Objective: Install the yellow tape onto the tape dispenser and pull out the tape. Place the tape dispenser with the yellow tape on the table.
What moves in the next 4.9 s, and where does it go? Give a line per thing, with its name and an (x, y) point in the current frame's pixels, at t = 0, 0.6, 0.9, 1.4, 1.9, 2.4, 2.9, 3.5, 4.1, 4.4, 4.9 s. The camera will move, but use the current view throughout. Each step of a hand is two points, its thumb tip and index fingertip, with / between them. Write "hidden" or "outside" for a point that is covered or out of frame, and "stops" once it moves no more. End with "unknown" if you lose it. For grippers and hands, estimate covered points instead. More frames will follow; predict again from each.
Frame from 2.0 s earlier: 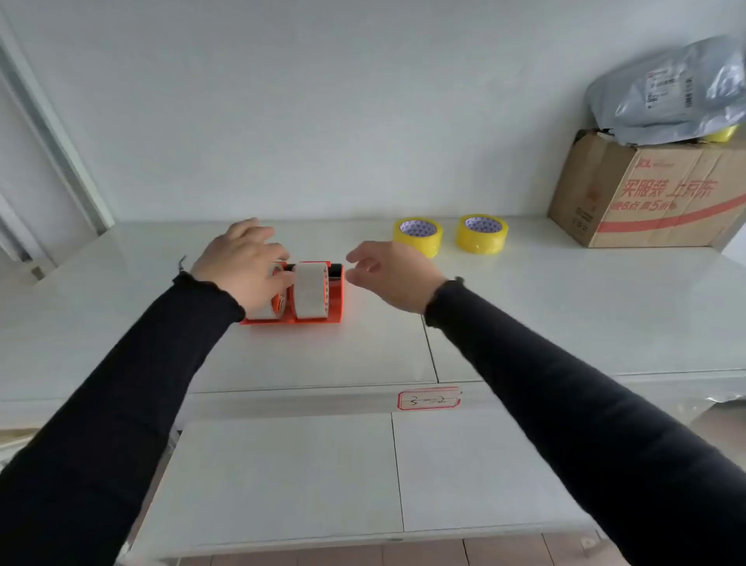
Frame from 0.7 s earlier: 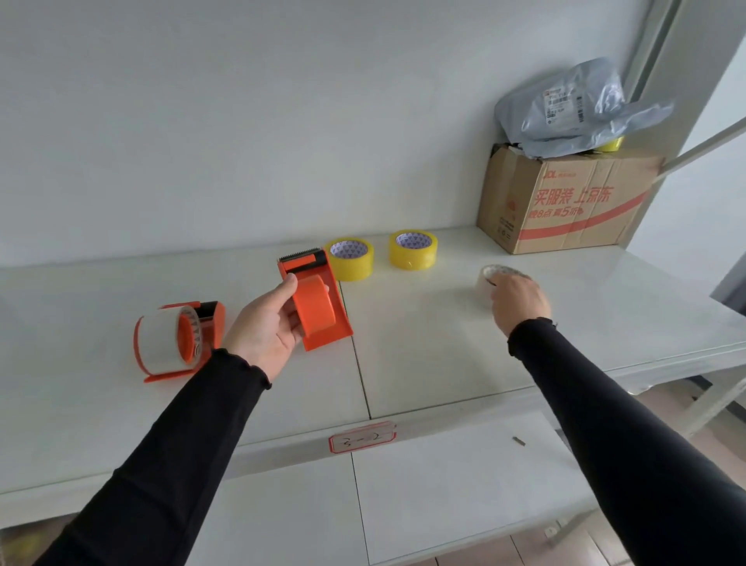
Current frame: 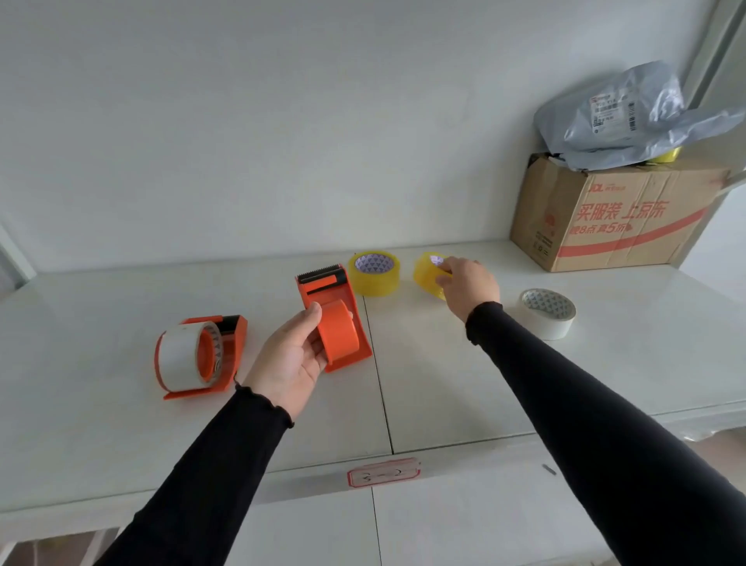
orange tape dispenser: (335, 320) (357, 305) (345, 307) (381, 358) (411, 385) (422, 406) (350, 304) (402, 320) (397, 326) (397, 326) (423, 337)
yellow tape roll: (437, 273) (370, 339) (361, 349) (372, 390) (414, 431) (408, 445) (337, 330) (429, 333) (433, 329) (433, 329) (456, 337)
left hand: (319, 307)/(332, 305) (342, 310)/(375, 305) (377, 350)/(366, 320) (393, 370)/(400, 364) (439, 444)/(418, 393) (458, 473)/(426, 404) (345, 331)/(350, 353) (355, 365)/(338, 339) (344, 350)/(339, 341) (338, 352)/(334, 339) (346, 335)/(343, 318)
right hand: (447, 276)/(441, 263) (385, 344)/(385, 337) (393, 325)/(388, 279) (396, 323)/(391, 343) (445, 259)/(442, 271) (462, 214)/(456, 218) (377, 345)/(360, 321) (431, 317)/(396, 287) (361, 275)/(353, 282) (319, 304)/(313, 252) (397, 347)/(408, 327)

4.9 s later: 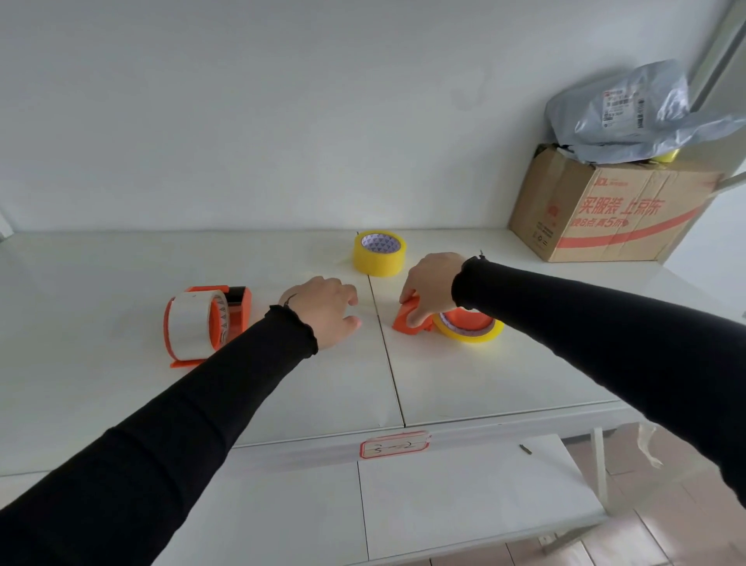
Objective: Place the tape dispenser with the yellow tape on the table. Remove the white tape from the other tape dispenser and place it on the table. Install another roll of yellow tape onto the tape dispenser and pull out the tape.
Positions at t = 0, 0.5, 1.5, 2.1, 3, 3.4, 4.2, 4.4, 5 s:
orange tape dispenser: (441, 315) (482, 328) (501, 318) stops
orange tape dispenser: (216, 323) (216, 323) (228, 337) (384, 262) (315, 266) (307, 280) (350, 227) (360, 231) (393, 283)
white tape roll: (197, 324) (197, 324) (233, 332) (573, 268) (590, 343) stops
yellow tape roll: (469, 317) (510, 329) (517, 324) stops
yellow tape roll: (380, 252) (380, 252) (380, 252) (380, 252) (380, 252) (376, 258) (365, 263) (372, 267) (396, 318)
left hand: (358, 311)/(353, 295) (378, 320)/(374, 304) (204, 304)/(227, 312) (377, 256)/(403, 260) (309, 249)/(324, 245) (300, 263)/(314, 259) (382, 253)/(368, 243) (418, 292)/(375, 249) (432, 315)/(404, 296)
right hand: (407, 325)/(416, 307) (442, 334)/(436, 313) (226, 315)/(240, 322) (587, 287)/(571, 278) (410, 254)/(392, 231) (378, 257)/(373, 245) (374, 288)/(389, 290) (374, 290)/(381, 212) (423, 212)/(416, 236)

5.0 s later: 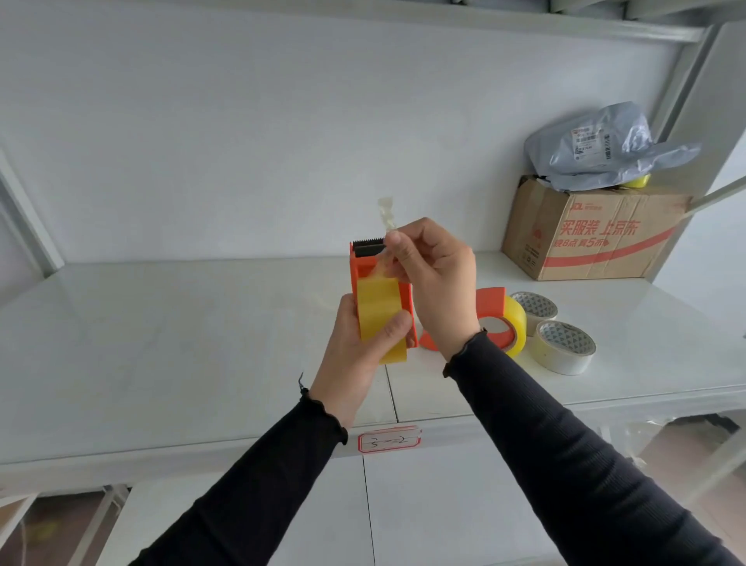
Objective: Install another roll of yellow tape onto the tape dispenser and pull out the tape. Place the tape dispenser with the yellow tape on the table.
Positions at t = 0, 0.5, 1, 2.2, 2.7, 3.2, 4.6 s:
orange tape dispenser: (380, 292) (388, 297) (366, 301) (390, 309) (354, 265) (320, 256) (298, 332)
yellow tape roll: (381, 319) (393, 335) (377, 335) (379, 340) (338, 290) (305, 282) (325, 339)
left hand: (408, 314)/(390, 303) (422, 345)/(398, 314) (405, 347)/(378, 318) (406, 336)/(392, 324) (340, 270)/(347, 282) (301, 259)/(313, 267) (238, 366)/(235, 371)
right hand: (398, 233)/(394, 251) (434, 253)/(431, 266) (446, 235)/(435, 260) (405, 234)/(413, 229) (371, 280)/(345, 280) (381, 277)/(337, 281) (301, 316)/(320, 298)

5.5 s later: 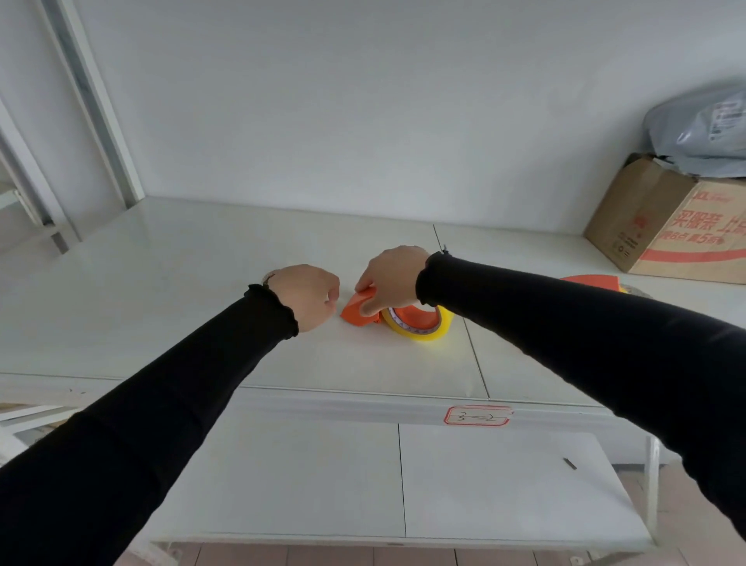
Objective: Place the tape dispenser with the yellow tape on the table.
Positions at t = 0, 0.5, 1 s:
orange tape dispenser: (390, 310) (420, 320) (432, 321)
yellow tape roll: (417, 313) (449, 326) (465, 331)
left hand: (330, 291)/(336, 290) (348, 295)/(350, 289) (366, 299)/(365, 292)
right hand: (360, 310)/(370, 299) (392, 322)/(388, 307) (404, 317)/(400, 285)

